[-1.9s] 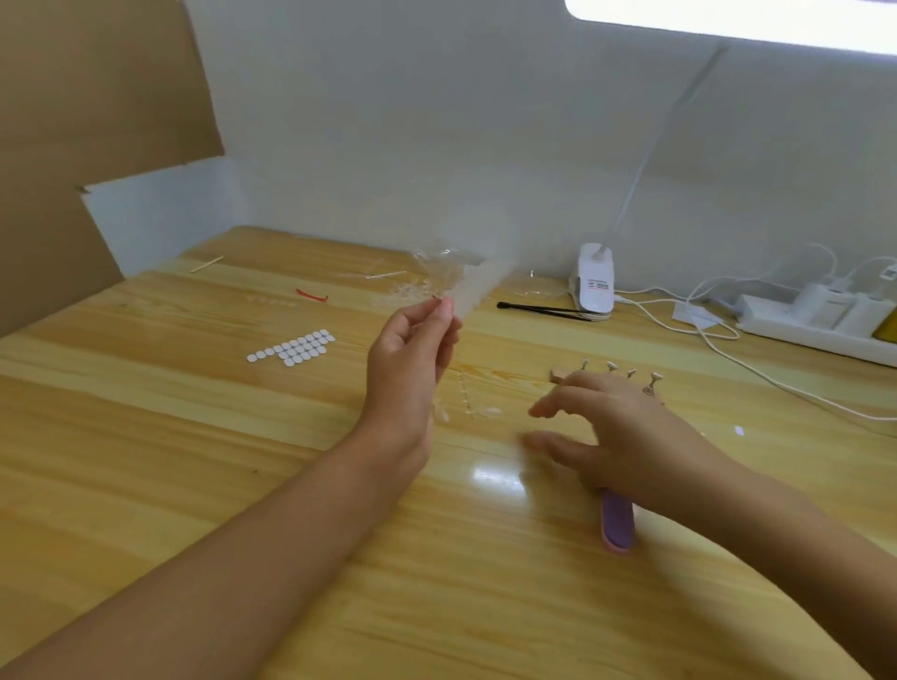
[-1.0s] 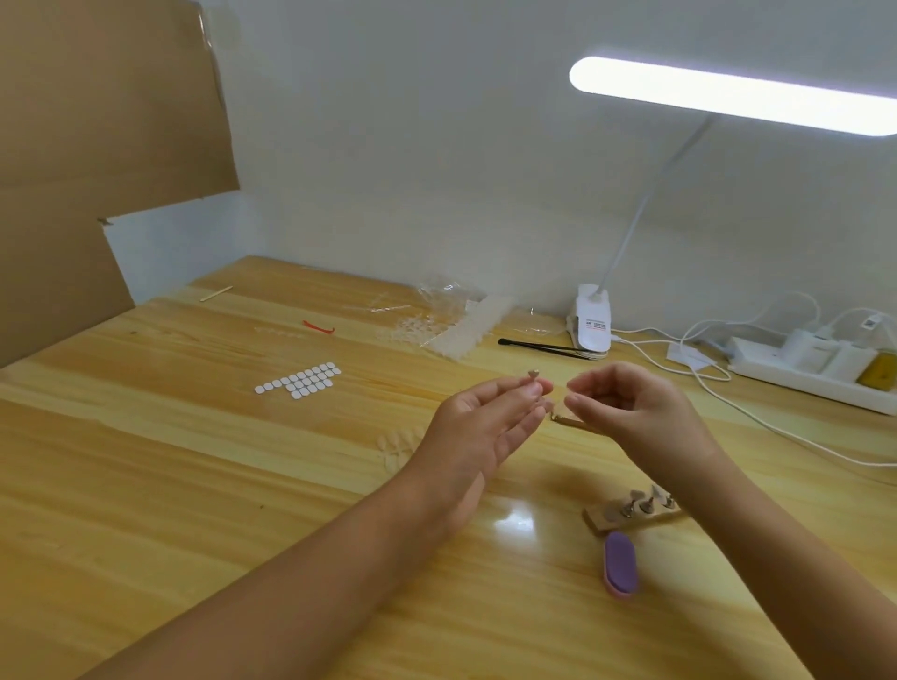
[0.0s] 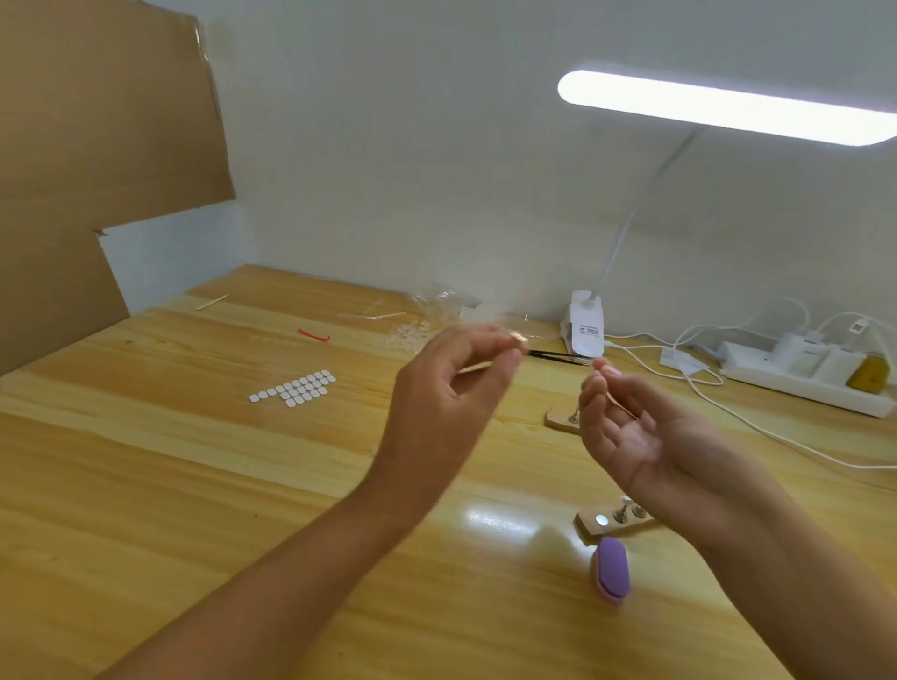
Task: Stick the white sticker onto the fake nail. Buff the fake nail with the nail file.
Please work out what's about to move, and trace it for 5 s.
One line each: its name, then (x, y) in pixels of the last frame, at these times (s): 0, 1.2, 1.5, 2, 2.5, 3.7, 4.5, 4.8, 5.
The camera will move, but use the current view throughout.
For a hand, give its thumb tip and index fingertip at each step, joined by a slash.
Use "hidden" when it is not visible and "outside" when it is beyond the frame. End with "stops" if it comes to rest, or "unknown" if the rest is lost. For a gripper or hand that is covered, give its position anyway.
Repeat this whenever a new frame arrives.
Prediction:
pink and purple nail buffer: (611, 569) (611, 569) (611, 569) (611, 569) (611, 569) (848, 406) (694, 468) (683, 464) (665, 472)
wooden holder with fake nails: (617, 517) (617, 517) (617, 517) (617, 517) (617, 517) (642, 518) (634, 610) (629, 611) (625, 613)
small metal nail stand: (517, 339) (635, 475) (627, 473) (640, 487) (630, 491) (582, 520) (582, 520) (625, 528) (621, 527)
clear fake nail: (591, 365) (658, 464) (647, 467) (663, 476) (638, 490) hidden hidden hidden hidden
left hand: (517, 353)/(526, 343) (632, 491)/(653, 479) (629, 485)/(650, 477) (635, 499)/(645, 481) (629, 502)/(642, 496) (621, 533)/(610, 446) (622, 532)/(636, 518) (638, 536)/(638, 531) (634, 537)/(628, 537)
right hand: (605, 374)/(583, 359) (677, 490)/(654, 454) (662, 494)/(641, 451) (668, 491)/(658, 458) (638, 502)/(628, 475) (867, 398)/(842, 408) (713, 454)/(661, 450) (708, 453)/(651, 441) (696, 468)/(643, 446)

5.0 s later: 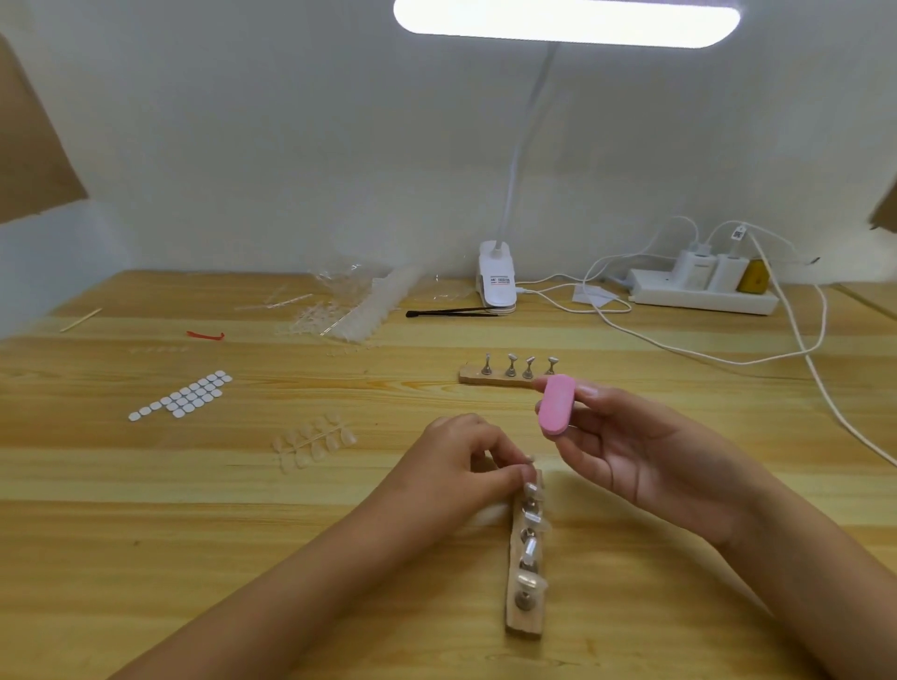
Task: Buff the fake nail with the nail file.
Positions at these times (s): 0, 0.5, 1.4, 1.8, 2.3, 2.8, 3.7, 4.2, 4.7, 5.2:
pink and purple nail buffer: (556, 405) (550, 403) (536, 442) (566, 430) (585, 440) (611, 430) (582, 478) stops
small metal nail stand: (530, 467) (507, 421) (498, 435) (498, 439) (518, 441) (504, 441) (529, 475) stops
sheet of white stickers: (185, 397) (185, 397) (185, 397) (185, 397) (185, 397) (185, 397) (185, 397) (187, 365) (500, 433) (498, 439)
left hand: (540, 473)/(532, 475) (507, 430)/(510, 420) (496, 421)/(508, 418) (502, 422)/(511, 427) (524, 454)/(527, 441) (510, 452)/(511, 446) (292, 329)/(293, 310) (200, 390)/(172, 394) (494, 460)/(495, 427) (469, 433)/(466, 433)
right hand: (578, 396)/(531, 384) (569, 393)/(542, 380) (533, 419)/(512, 416) (564, 427)/(522, 430) (530, 443)/(518, 434) (576, 437)/(569, 440) (563, 468)/(564, 474) (554, 439)/(539, 441) (554, 420)/(541, 375) (491, 455)/(482, 425)

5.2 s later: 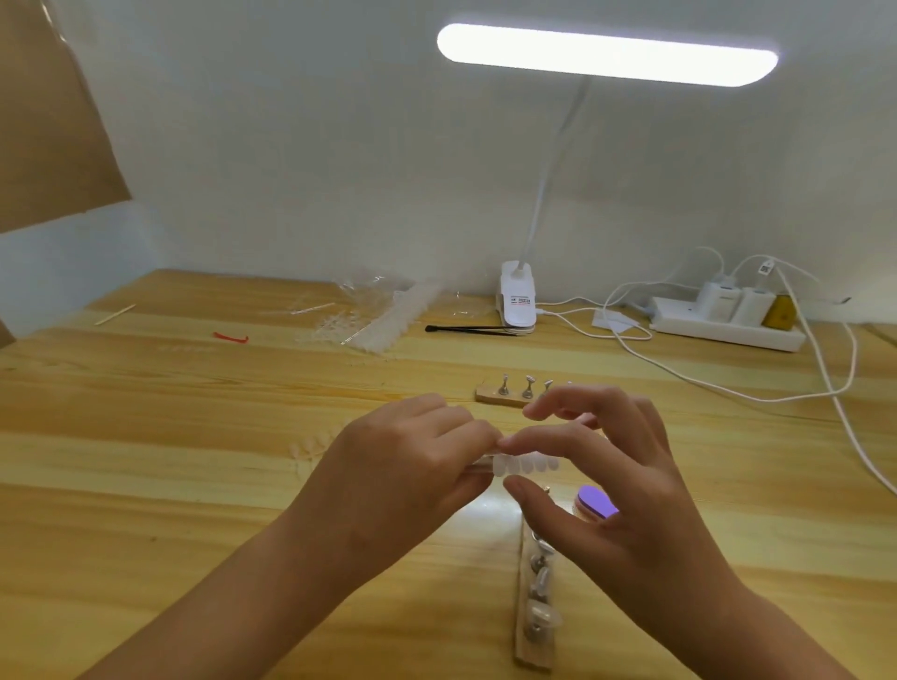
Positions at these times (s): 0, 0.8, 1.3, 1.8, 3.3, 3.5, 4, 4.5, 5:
small metal nail stand: (544, 500) (544, 500) (544, 500) (544, 500) (537, 450) (532, 471) (520, 468) (501, 430) (485, 411)
sheet of white stickers: (519, 463) (527, 461) (275, 356) (292, 401) stops
small white sticker: hidden hidden (587, 410) (585, 410) (548, 444) (538, 459) hidden hidden hidden
left hand: (487, 454)/(484, 453) (488, 462)/(468, 462) (277, 386)/(251, 348) (466, 417)/(471, 403) (540, 468)/(553, 444) (535, 481)/(549, 453) (520, 471)/(531, 446) (502, 448)/(513, 436) (490, 428)/(503, 412)
right hand: (510, 479)/(502, 447) (502, 463)/(501, 461) (603, 408)/(589, 396) (586, 424)/(583, 403) (557, 446)/(565, 426) (545, 462)/(546, 448) (541, 468)/(542, 465) (526, 484)/(520, 486) (647, 397)/(634, 410)

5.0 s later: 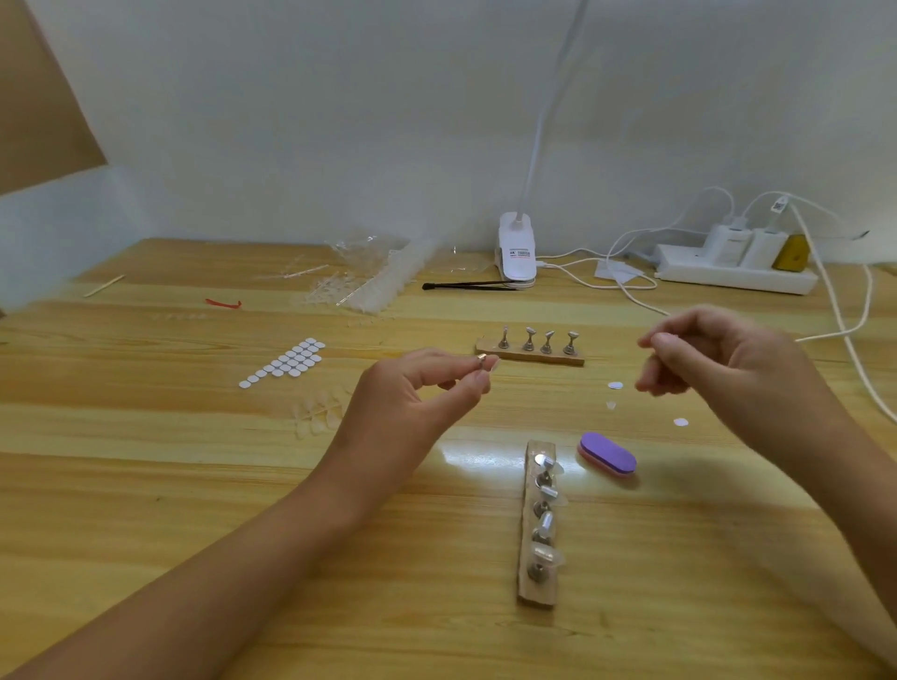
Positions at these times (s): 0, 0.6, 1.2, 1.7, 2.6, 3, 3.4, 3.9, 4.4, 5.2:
wooden holder with fake nails: (540, 523) (540, 523) (540, 523) (540, 523) (540, 523) (540, 523) (540, 523) (529, 511) (536, 501) (544, 487)
small metal nail stand: (482, 360) (524, 391) (527, 394) (484, 360) (455, 347) (460, 347) (468, 350) (458, 341) stops
left hand: (488, 377)/(502, 360) (527, 409)/(538, 390) (532, 406)/(537, 421) (491, 369)/(511, 368) (462, 354)/(492, 355) (467, 355)/(492, 358) (474, 359)/(496, 359) (463, 349)/(487, 349) (463, 347)/(485, 347) (458, 346)/(480, 344)
right hand: (651, 340)/(638, 353) (523, 415)/(529, 388) (528, 404)/(530, 402) (636, 325)/(649, 374) (481, 625)/(482, 587) (510, 630)/(515, 594) (475, 559)/(477, 553) (521, 550)/(523, 527) (516, 615)/(522, 590) (566, 450)/(569, 425)

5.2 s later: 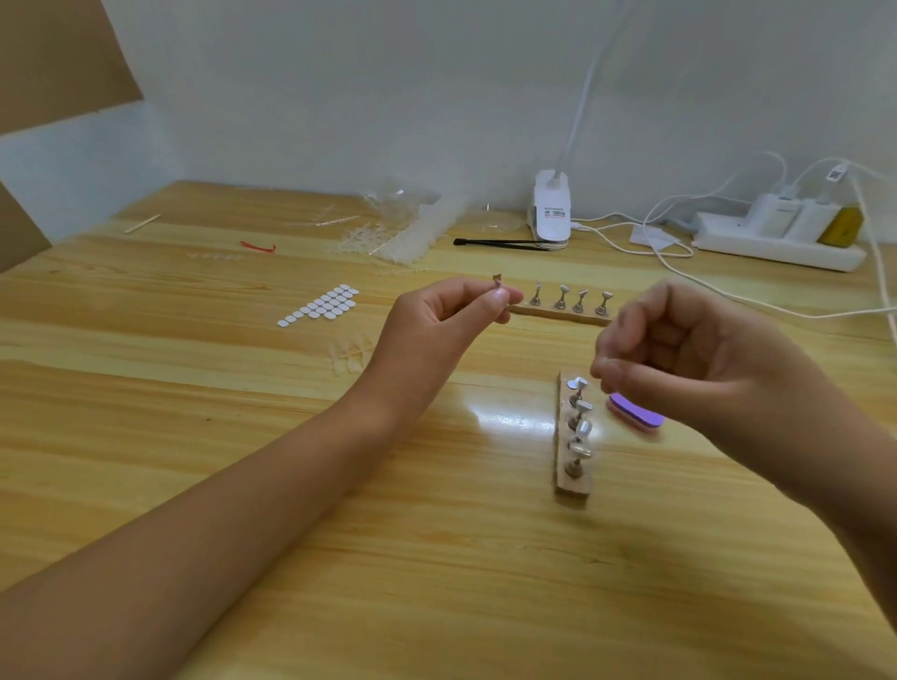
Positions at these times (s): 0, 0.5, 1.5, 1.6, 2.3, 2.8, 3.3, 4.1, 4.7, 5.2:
small metal nail stand: (498, 282) hidden hidden hidden (508, 378) (508, 378) (508, 378) (513, 376) (582, 363) (582, 363)
sheet of white stickers: (322, 304) (322, 304) (322, 304) (322, 304) (414, 201) (488, 246) (475, 243) (349, 291) stops
small white sticker: hidden hidden hidden hidden hidden hidden (530, 250) (571, 279) (601, 301) (618, 343)

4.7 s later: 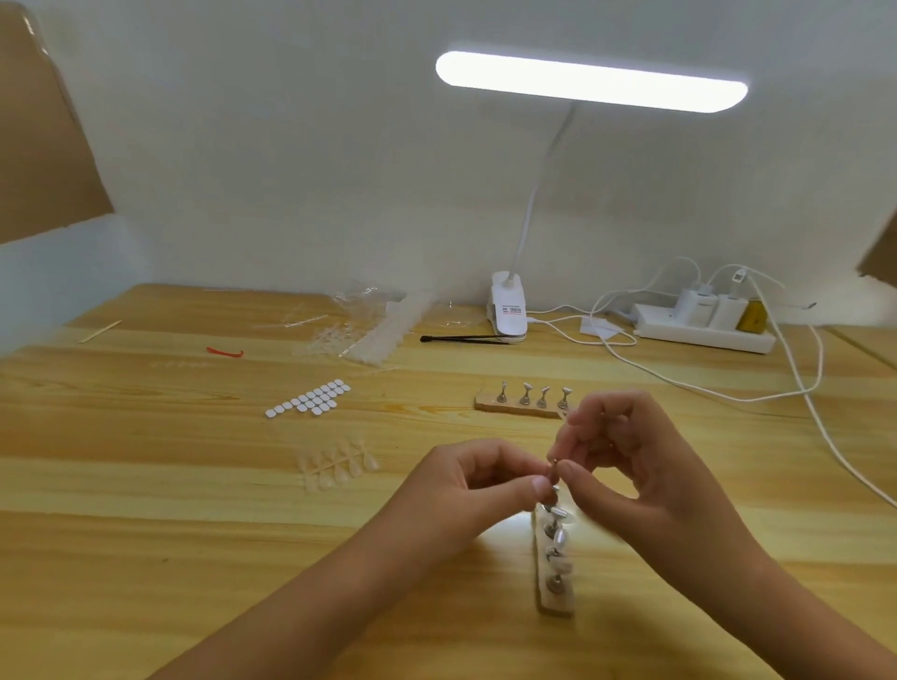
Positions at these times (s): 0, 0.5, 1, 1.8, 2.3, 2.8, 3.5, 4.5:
small white sticker: (563, 415) (583, 459) (572, 482) (570, 483) stops
left hand: (548, 483)/(562, 480) (551, 489)/(557, 479) (554, 500)/(556, 497) (560, 502)/(561, 494) (548, 502)/(557, 500) stops
right hand: (554, 474)/(569, 428) (591, 463)/(578, 471) (578, 481)/(578, 490) (576, 476)/(583, 492) (570, 486)/(575, 494) (566, 494)/(556, 472) (568, 497)/(563, 475) (567, 488)/(566, 489)

